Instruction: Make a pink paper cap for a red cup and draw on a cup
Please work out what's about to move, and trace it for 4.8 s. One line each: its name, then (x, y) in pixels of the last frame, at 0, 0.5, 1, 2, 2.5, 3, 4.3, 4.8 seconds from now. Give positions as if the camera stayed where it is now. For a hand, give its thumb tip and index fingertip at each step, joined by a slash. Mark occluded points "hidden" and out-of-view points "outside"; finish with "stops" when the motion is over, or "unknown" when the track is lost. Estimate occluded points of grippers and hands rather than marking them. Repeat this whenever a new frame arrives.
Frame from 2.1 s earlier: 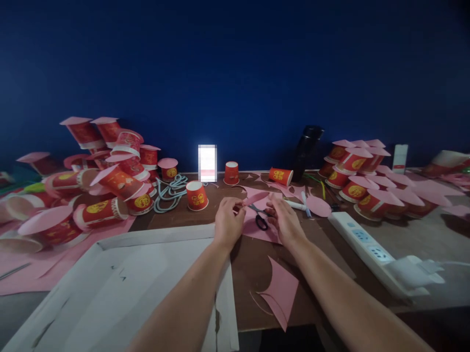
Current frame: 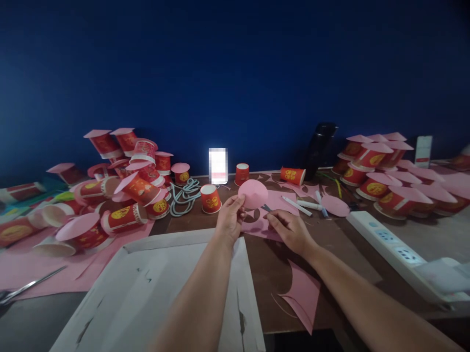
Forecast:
pink paper circle: (253, 194) (245, 188) (247, 200) (250, 208) stops
red paper cup: (211, 198) (211, 198) (211, 198) (210, 195) (210, 192) (251, 215) (259, 220) (261, 221)
white glue tube: (310, 205) (310, 205) (310, 205) (313, 190) (297, 197) (303, 194) (293, 209) (293, 206)
left hand: (245, 195)/(242, 199) (238, 192)/(234, 197) (243, 197)/(237, 196) (223, 193)/(200, 182) (224, 191)/(206, 187) (261, 221)/(247, 202) (267, 223)/(255, 205) (266, 225)/(256, 205)
right hand: (269, 217)/(266, 221) (279, 208)/(274, 212) (327, 193)/(324, 191) (313, 195)/(316, 188) (300, 196)/(298, 196) (308, 191)/(303, 191) (283, 210)/(285, 199) (284, 208)/(285, 196)

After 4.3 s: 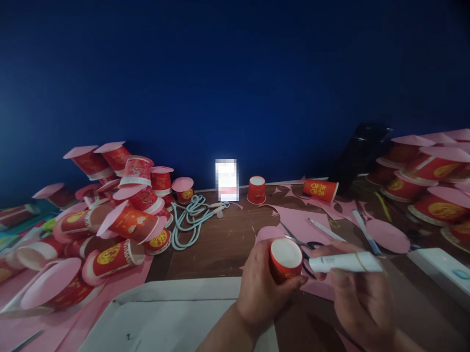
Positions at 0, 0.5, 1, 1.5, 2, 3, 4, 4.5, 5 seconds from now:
white glue tube: (345, 263) (344, 259) (343, 258) (341, 256) (343, 257) (346, 259) (328, 249) (325, 249) (329, 245)
right hand: (332, 268)/(331, 247) (331, 264)/(330, 243) (330, 259)/(328, 237) (330, 258)/(326, 236) (331, 262)/(329, 241) (333, 260)/(331, 240) (318, 258)/(318, 235) (315, 258)/(314, 236) (321, 252)/(320, 231)

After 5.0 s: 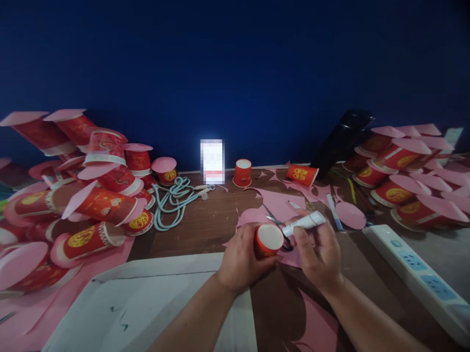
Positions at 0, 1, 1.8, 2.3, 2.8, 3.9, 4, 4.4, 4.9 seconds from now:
white glue tube: (303, 224) (290, 223) (288, 219) (280, 228) (277, 233) (304, 236) (298, 240) (288, 243) (291, 246)
left hand: (278, 257)/(265, 228) (284, 265)/(268, 231) stops
right hand: (296, 231)/(297, 212) (284, 230)/(285, 214) (284, 231)/(279, 214) (277, 238)/(271, 219) (275, 244)/(265, 229) (301, 243)/(296, 231) (295, 248)/(293, 235) (286, 255)/(284, 241) (289, 255)/(287, 241)

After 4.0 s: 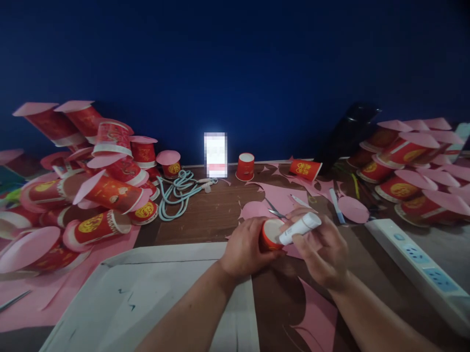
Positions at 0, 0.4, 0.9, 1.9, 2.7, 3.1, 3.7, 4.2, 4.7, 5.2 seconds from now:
white glue tube: (300, 228) (290, 231) (293, 234) (309, 233) (317, 227) (305, 228) (304, 221) (299, 217) (288, 208) (283, 208)
right hand: (297, 235)/(294, 223) (287, 242)/(285, 229) (290, 242)/(289, 228) (302, 238)/(304, 227) (308, 231)/(312, 220) (296, 234)/(300, 226) (297, 224)/(301, 219) (295, 219)/(296, 215) (288, 213)/(280, 197) (284, 213)/(277, 194)

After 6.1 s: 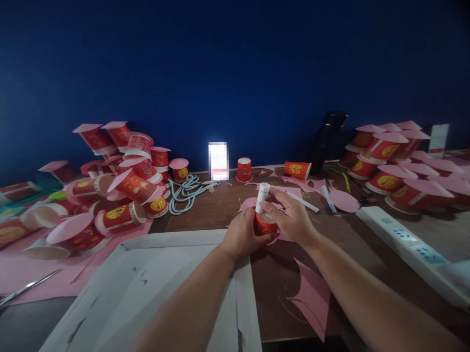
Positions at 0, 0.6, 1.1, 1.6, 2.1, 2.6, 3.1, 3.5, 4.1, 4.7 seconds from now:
pink paper circle: (250, 202) (250, 202) (250, 202) (250, 202) (250, 202) (250, 202) (250, 202) (250, 202) (252, 208) (274, 192)
red paper cup: (266, 221) (264, 224) (264, 224) (264, 224) (266, 221) (229, 199) (234, 202) (235, 202) (233, 202) (240, 203)
white glue tube: hidden hidden hidden hidden (307, 187) (304, 196) (297, 198) stops
left hand: (276, 235)/(264, 210) (276, 235)/(263, 211) (276, 236)/(265, 209) (276, 236)/(265, 208) (277, 233)/(264, 206) (240, 200)/(221, 191) (244, 205)/(227, 196) (245, 206)/(229, 196) (245, 207)/(228, 196) (255, 211)/(238, 193)
right hand: (263, 204)/(259, 191) (264, 208)/(259, 197) (267, 213)/(259, 201) (269, 215)/(261, 205) (299, 182)/(294, 182) (300, 193)/(302, 192) (271, 195)/(267, 193) (265, 202)/(266, 201) (255, 195)/(263, 201) (285, 183)/(290, 188)

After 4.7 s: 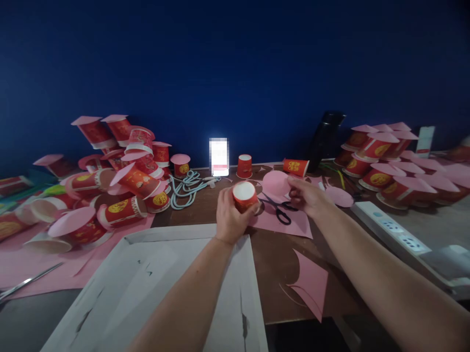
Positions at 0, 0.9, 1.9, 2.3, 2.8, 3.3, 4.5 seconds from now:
pink paper circle: (277, 186) (304, 194) (295, 201) (295, 202) (290, 197) (287, 198) (281, 198)
red paper cup: (245, 197) (268, 224) stops
left hand: (258, 204)/(240, 187) (253, 196)/(251, 211) (259, 199)/(252, 211) (263, 201)/(250, 211) (259, 202)/(250, 211) (260, 203)/(251, 210) (258, 204)/(251, 206)
right hand: (286, 179)/(290, 183) (286, 198)/(285, 203) (279, 204)/(282, 208) (277, 205)/(281, 211) (275, 205)/(280, 212) (275, 205)/(280, 211) (274, 204)/(272, 196)

